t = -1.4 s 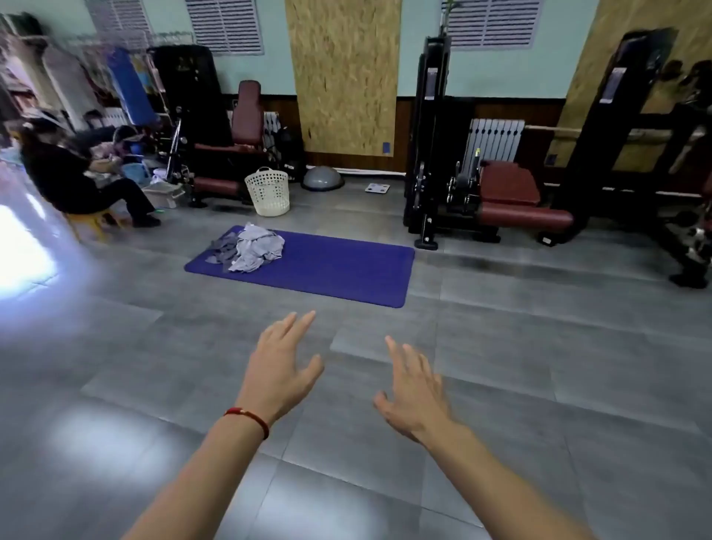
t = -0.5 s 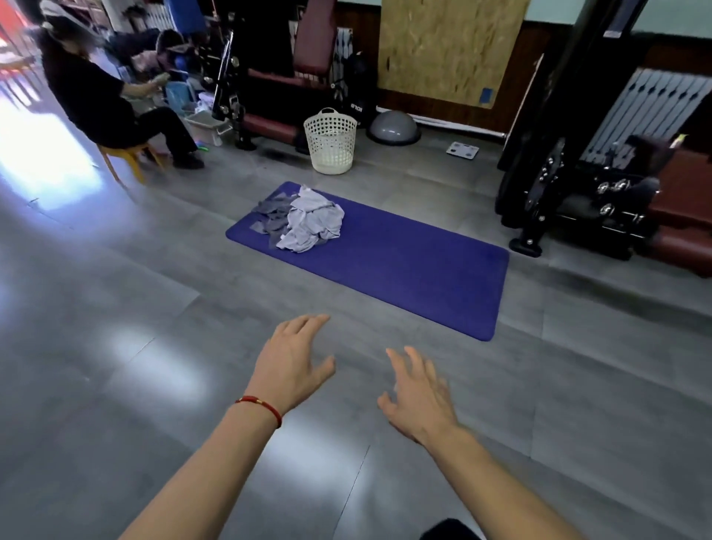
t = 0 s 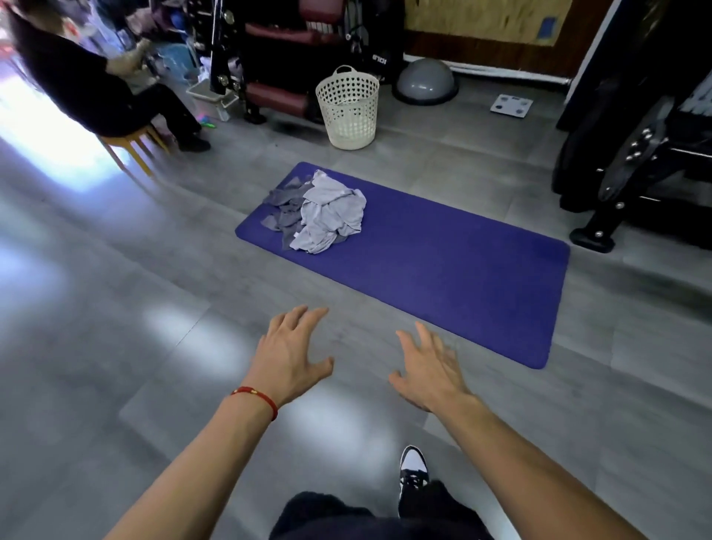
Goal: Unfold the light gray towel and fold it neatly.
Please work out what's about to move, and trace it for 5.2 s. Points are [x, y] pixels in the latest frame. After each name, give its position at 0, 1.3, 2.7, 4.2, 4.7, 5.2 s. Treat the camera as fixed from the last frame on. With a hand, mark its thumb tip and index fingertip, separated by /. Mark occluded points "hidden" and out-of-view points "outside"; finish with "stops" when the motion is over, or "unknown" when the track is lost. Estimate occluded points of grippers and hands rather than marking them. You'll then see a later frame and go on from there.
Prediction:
light gray towel: [335, 206] [335, 206] [357, 204] [374, 252] [369, 256] [376, 245]
left hand: [333, 360]/[323, 308] [262, 160]/[267, 144] [372, 206]/[372, 207] [361, 230]/[367, 231] [334, 238]/[337, 234] [346, 216]/[343, 216]
right hand: [394, 368]/[403, 330] [314, 176]/[325, 178] [370, 213]/[369, 205] [377, 241]/[382, 239] [365, 231]/[365, 231] [394, 212]/[396, 216]

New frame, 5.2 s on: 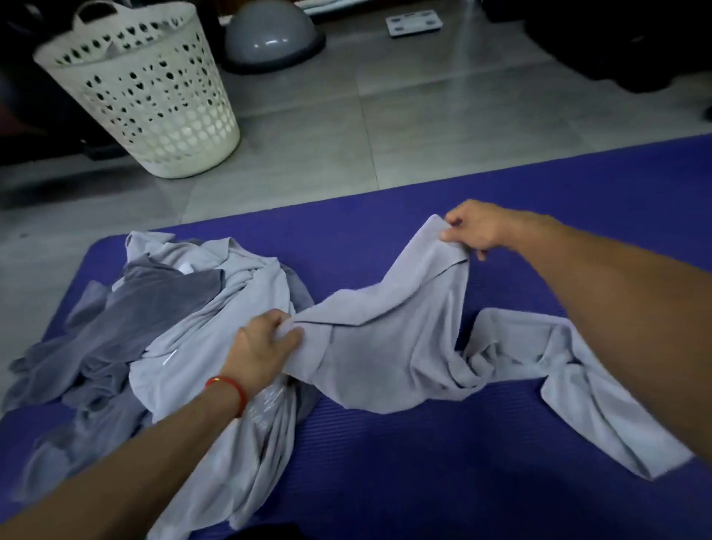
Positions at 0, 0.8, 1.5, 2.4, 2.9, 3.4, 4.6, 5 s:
light gray towel: [445, 362] [578, 319] outside [681, 312] [641, 308] [623, 299] [554, 344] [530, 359]
left hand: [305, 329]/[295, 334] [536, 174]/[528, 172] outside [460, 322]/[469, 317] [417, 298]/[424, 277] [448, 365]/[448, 341] [378, 415]/[384, 419] [369, 431]/[373, 434]
right hand: [444, 236]/[456, 244] outside outside [640, 394]/[671, 419] [515, 375]/[499, 329] [547, 386]/[537, 373] [423, 274]/[405, 260] [380, 241]/[381, 243]

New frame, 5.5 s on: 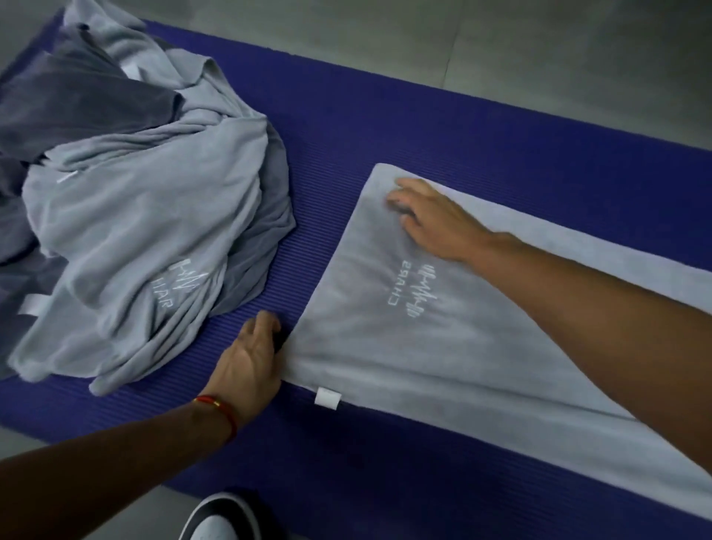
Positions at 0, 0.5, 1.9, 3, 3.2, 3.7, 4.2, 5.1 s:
light gray towel: [528, 362] [590, 342] [590, 399] [618, 318] [632, 316] [623, 313] [578, 335] [572, 360]
left hand: [278, 350]/[278, 338] [470, 446]/[494, 444] outside outside outside outside [525, 241]/[540, 223] [360, 187]/[383, 181]
right hand: [409, 217]/[390, 198] [673, 524]/[639, 475] outside outside outside outside [620, 357]/[630, 332] [298, 410]/[301, 376]

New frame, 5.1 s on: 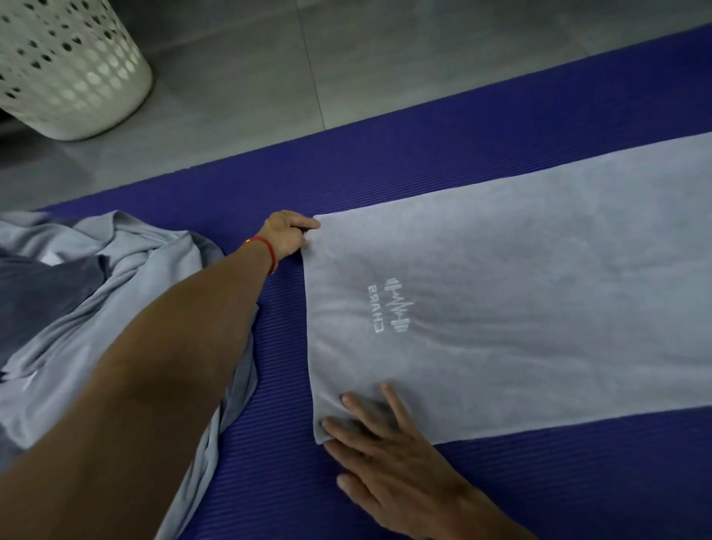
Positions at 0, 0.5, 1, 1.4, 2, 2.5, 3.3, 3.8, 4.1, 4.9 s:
light gray towel: [551, 295] [585, 279] outside outside outside outside outside outside outside [581, 26]
left hand: [300, 245]/[317, 230] [328, 227]/[344, 215] [520, 163]/[543, 136] outside outside outside outside outside outside outside
right hand: [342, 478]/[332, 443] [476, 352]/[492, 341] outside outside outside outside outside outside outside outside

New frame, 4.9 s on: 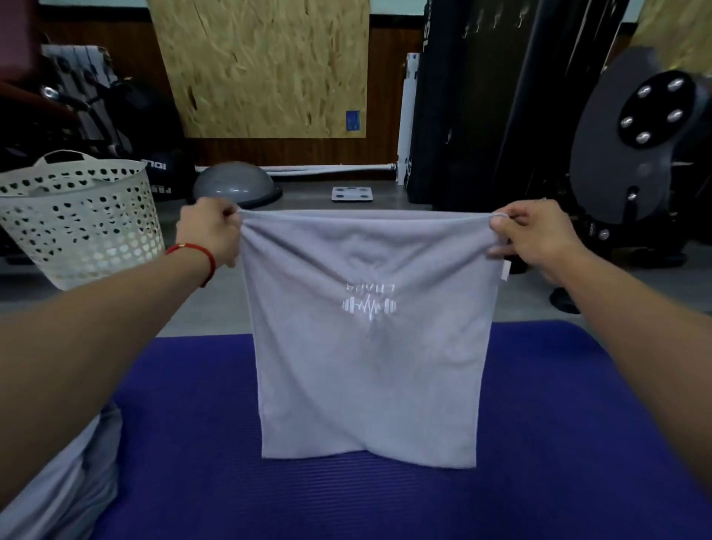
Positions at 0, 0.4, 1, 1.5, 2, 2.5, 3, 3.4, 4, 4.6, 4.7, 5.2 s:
light gray towel: [369, 340] [388, 308] outside outside outside outside outside outside stops
left hand: [228, 214]/[240, 222] [250, 290]/[258, 291] outside [281, 437]/[275, 427] [298, 396]/[294, 399] [285, 400]/[280, 393] outside outside outside outside outside outside
right hand: [493, 220]/[489, 222] [529, 279]/[522, 273] outside [466, 433]/[474, 429] [450, 396]/[452, 403] [455, 394]/[465, 388] outside outside outside outside outside outside

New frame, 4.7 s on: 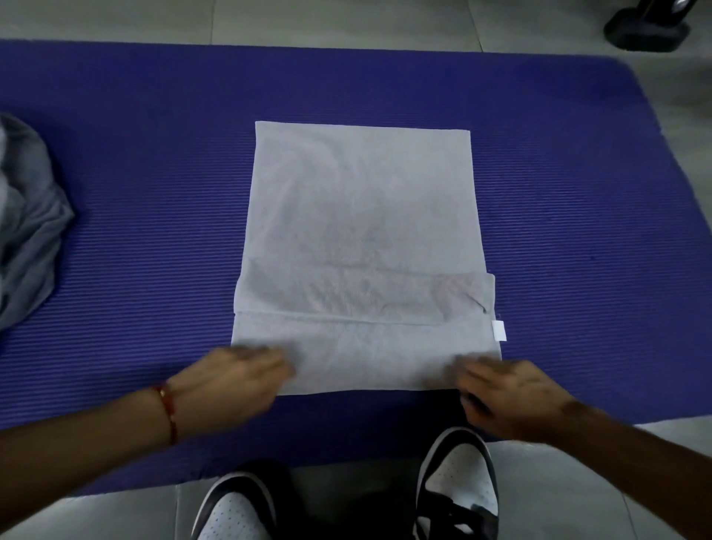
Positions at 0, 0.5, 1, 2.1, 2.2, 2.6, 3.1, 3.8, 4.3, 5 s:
light gray towel: [365, 262] [364, 260] [364, 261] [366, 301] [368, 316] [369, 265] [364, 267] [361, 263] [313, 266] [297, 266]
left hand: [273, 385]/[289, 378] [263, 298]/[260, 275] [237, 391]/[250, 361] [236, 351]/[244, 352] [234, 360]/[242, 360] [247, 202]/[245, 205] [247, 209]/[233, 202] [340, 325]/[360, 287] [293, 202]/[317, 221] [251, 261]/[227, 244]
right hand: [463, 393]/[458, 382] [475, 310]/[472, 285] [495, 384]/[482, 356] [506, 330]/[497, 336] [511, 344]/[500, 345] [484, 200]/[482, 204] [471, 222]/[483, 229] [465, 245]/[461, 255] [291, 216]/[302, 219] [337, 262]/[321, 226]

